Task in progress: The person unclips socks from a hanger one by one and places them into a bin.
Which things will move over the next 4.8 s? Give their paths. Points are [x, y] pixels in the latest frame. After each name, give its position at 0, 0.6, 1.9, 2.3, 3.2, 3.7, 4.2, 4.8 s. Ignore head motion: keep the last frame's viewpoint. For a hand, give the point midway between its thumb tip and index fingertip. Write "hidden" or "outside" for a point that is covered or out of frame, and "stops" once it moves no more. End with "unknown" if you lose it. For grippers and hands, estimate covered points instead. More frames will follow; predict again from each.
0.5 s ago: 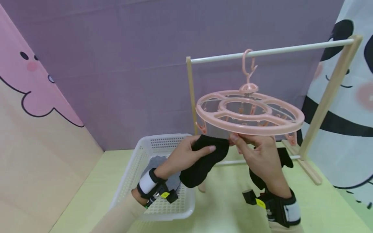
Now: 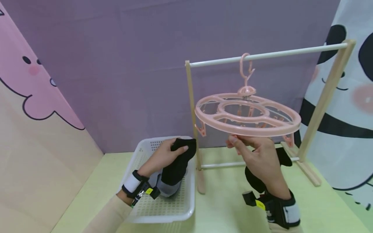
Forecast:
black sock: [177, 163] [172, 179] [171, 181] stops
black sock: [253, 178] [253, 178] [253, 178] [253, 178] [253, 178] [253, 178] [248, 183] [233, 163]
left hand: [188, 149] [181, 158] [179, 162] [182, 157] [222, 128] [232, 131] [224, 123] [211, 119]
right hand: [231, 139] [230, 139] [226, 139] [226, 141] [222, 142] [221, 142] [223, 148] [254, 147]

